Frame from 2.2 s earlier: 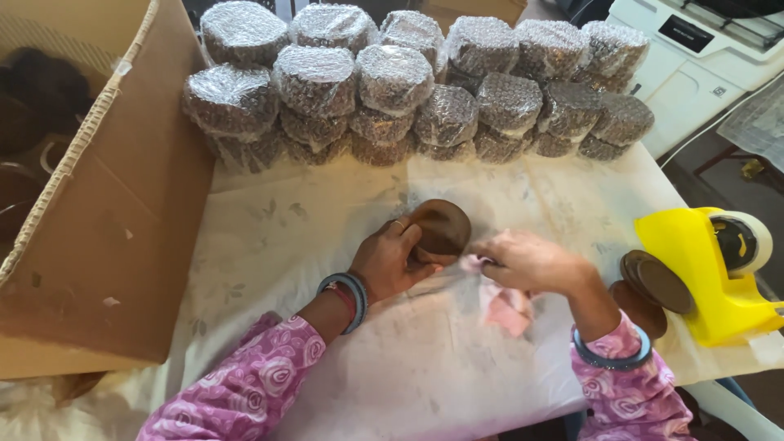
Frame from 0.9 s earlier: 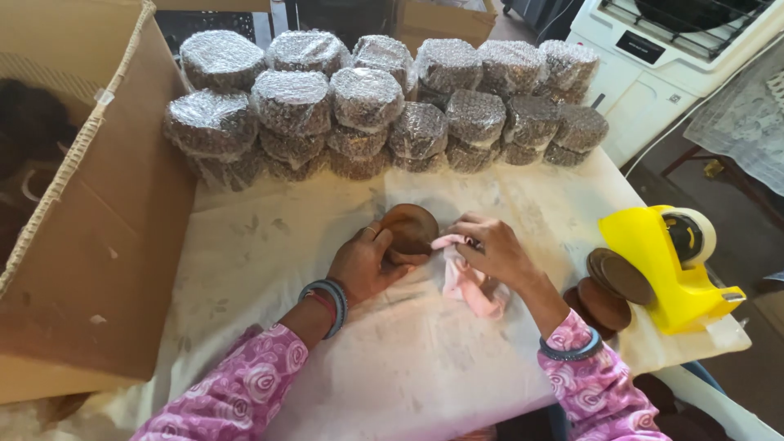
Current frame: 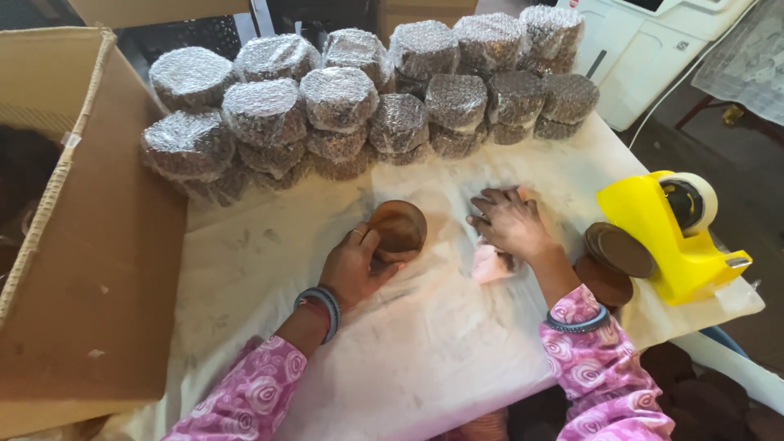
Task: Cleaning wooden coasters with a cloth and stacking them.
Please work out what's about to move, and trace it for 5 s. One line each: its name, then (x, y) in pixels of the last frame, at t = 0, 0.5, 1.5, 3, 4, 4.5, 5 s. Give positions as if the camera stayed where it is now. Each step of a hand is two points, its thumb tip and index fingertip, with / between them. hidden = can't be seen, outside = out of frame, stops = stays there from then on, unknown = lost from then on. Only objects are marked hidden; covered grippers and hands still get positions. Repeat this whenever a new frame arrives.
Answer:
pink cloth: (494, 255) (498, 255) (512, 236) stops
round wooden coaster holder: (397, 230) (397, 232) (396, 240) (400, 247) (392, 246) stops
left hand: (399, 265)/(379, 241) (401, 268)/(379, 240) (399, 273)/(376, 255) (399, 283)/(389, 245) (387, 284)/(376, 252) stops
right hand: (475, 225)/(476, 203) (477, 228)/(479, 203) (565, 316)/(561, 299) outside outside outside/(741, 421) outside

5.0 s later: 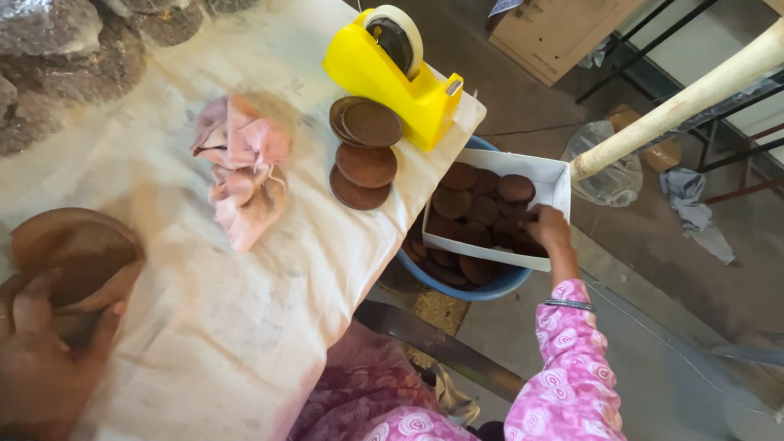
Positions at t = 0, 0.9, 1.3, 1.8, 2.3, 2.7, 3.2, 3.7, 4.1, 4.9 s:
round wooden coaster holder: (78, 261) (77, 259) (77, 257) (79, 259) (82, 259) (75, 269) (80, 269) (71, 265) (61, 275) (77, 265)
small stack of wooden coasters: hidden hidden hidden hidden hidden (483, 198) (306, 244) (299, 225) stops
left hand: (117, 311)/(54, 292) (114, 312)/(47, 288) (117, 307)/(52, 283) (118, 307)/(51, 281) (120, 305)/(56, 273) (110, 317)/(47, 283) (117, 317)/(55, 286) (111, 315)/(45, 282) (102, 326)/(36, 303) (119, 319)/(58, 295)
right hand: (518, 227)/(525, 216) (469, 230)/(470, 212) (514, 192)/(523, 183) (517, 184)/(534, 190) (442, 230)/(447, 209) (476, 201)/(497, 187) (351, 279)/(327, 270) (362, 253)/(352, 239) (507, 227)/(509, 218) (525, 216)/(532, 211)

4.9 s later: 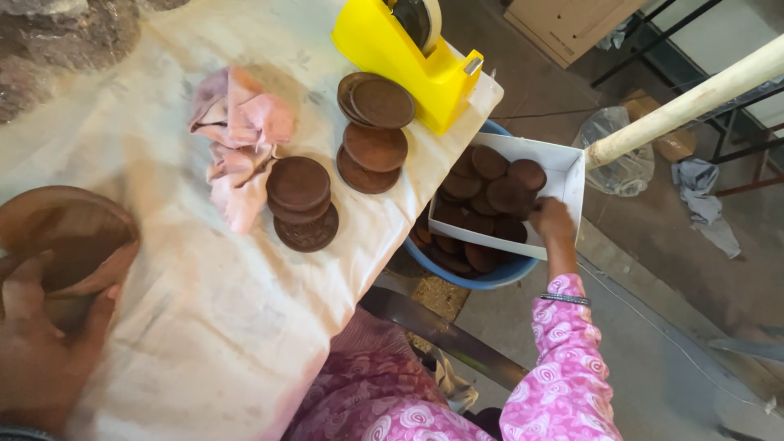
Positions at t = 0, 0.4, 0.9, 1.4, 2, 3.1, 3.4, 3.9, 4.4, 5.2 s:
round wooden coaster holder: (66, 241) (50, 247) (14, 257) outside outside outside outside outside outside outside
small stack of wooden coasters: (301, 202) (301, 202) (301, 202) (301, 202) (301, 202) (301, 202) (301, 202) (301, 202) (301, 202) (313, 176)
small stack of wooden coasters: hidden hidden hidden hidden hidden hidden (495, 194) (221, 207) stops
left hand: (111, 298)/(46, 272) (106, 293)/(39, 269) (103, 298)/(38, 259) (103, 293)/(37, 254) (112, 283)/(53, 243) (117, 282)/(58, 247) (119, 285)/(63, 248) (116, 284)/(56, 249) (107, 286)/(42, 248) (86, 297)/(35, 289)
right hand: (528, 204)/(535, 199) (502, 228)/(502, 207) (490, 216)/(497, 206) (469, 215)/(490, 187) (462, 217)/(489, 183) (463, 207)/(466, 202) (510, 177)/(514, 164) (367, 183)/(333, 150) (226, 217)/(165, 191) (317, 248)/(294, 190)

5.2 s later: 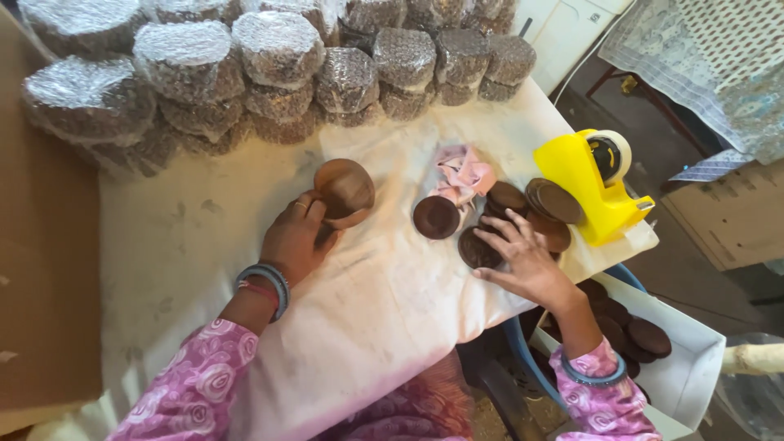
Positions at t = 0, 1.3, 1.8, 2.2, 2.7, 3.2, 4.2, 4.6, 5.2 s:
pink cloth: (462, 175) (462, 175) (482, 197) (442, 165) (360, 212) (354, 204) (351, 212) (377, 188) (360, 209)
round wooden coaster holder: (343, 192) (274, 207) stops
dark round wooden coaster: (480, 247) (351, 234) (337, 236) (382, 214) (356, 199) (347, 194) (343, 196) (366, 210) (350, 198)
left hand: (338, 233)/(322, 215) (326, 200)/(376, 204) (338, 206)/(362, 213) (364, 183)/(405, 188) (334, 177)/(363, 178) (324, 179)/(362, 165) (308, 181)/(352, 166) (357, 184)/(375, 194) (325, 178)/(361, 187)
right hand: (475, 278)/(476, 233) (423, 193)/(426, 140) (490, 202)/(475, 181) (452, 166)/(458, 137) (375, 233)/(353, 201) (368, 226)/(353, 192) (373, 230)/(344, 202) (379, 192)/(378, 166) (365, 223)/(367, 198)

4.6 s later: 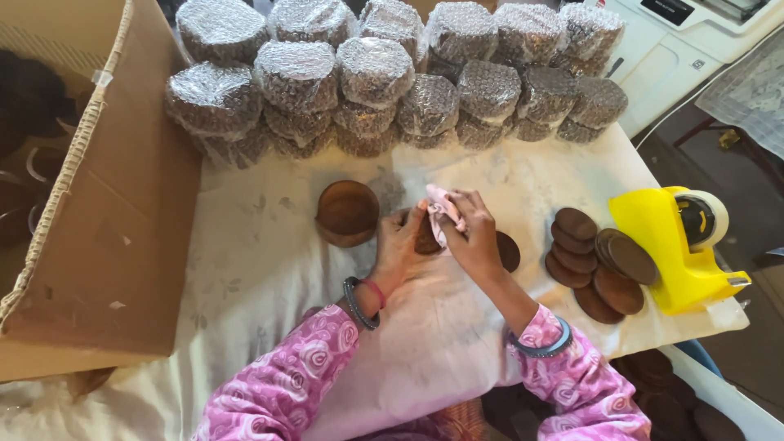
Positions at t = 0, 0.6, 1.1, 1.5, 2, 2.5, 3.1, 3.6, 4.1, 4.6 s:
pink cloth: (443, 212) (424, 228) (421, 222) (411, 226) (422, 236) (416, 238) (413, 240) (416, 236) (441, 217) (435, 240)
dark round wooden coaster: (425, 230) (412, 216) (417, 219) (413, 220) (412, 219) (408, 214) (413, 216) (415, 218) (425, 218) (415, 210)
left hand: (422, 205)/(436, 217) (393, 194)/(423, 207) (392, 194)/(429, 184) (384, 193)/(420, 201) (389, 199)/(415, 206) (386, 194)/(408, 182) (385, 196)/(416, 186) (385, 195)/(417, 186) (426, 204)/(443, 203) (392, 194)/(410, 188)
right hand: (442, 216)/(446, 191) (424, 242)/(431, 220) (422, 242)/(415, 205) (422, 252)/(406, 214) (427, 241)/(426, 213) (418, 250)/(412, 220) (423, 257)/(407, 229) (425, 251)/(412, 224) (443, 215)/(441, 193) (431, 225)/(435, 220)

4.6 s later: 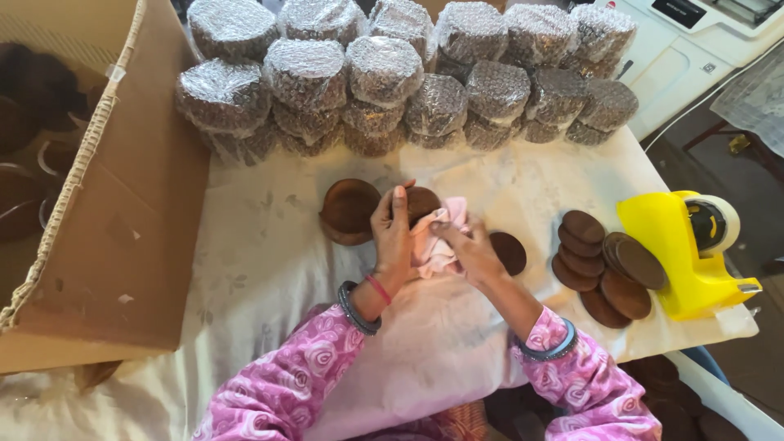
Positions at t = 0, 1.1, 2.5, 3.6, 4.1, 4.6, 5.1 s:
pink cloth: (439, 239) (461, 221) (441, 234) (560, 190) (485, 209) (496, 195) (452, 231)
dark round wooden coaster: (419, 208) (437, 198) (362, 203) (382, 200) stops
dark round wooden coaster: (505, 254) (505, 254) (505, 254) (505, 254) (498, 255) (448, 213) (438, 200)
left hand: (396, 192)/(414, 186) (420, 196)/(428, 191) (385, 215)/(361, 150) (467, 244)/(463, 223) (495, 280)/(495, 233) (441, 197)/(449, 189) (413, 183)/(439, 174)
right hand: (435, 224)/(439, 219) (454, 215)/(455, 215) (442, 236)/(438, 204) (594, 175)/(600, 163) (493, 207)/(493, 191) (497, 197)/(490, 185) (450, 240)/(441, 228)

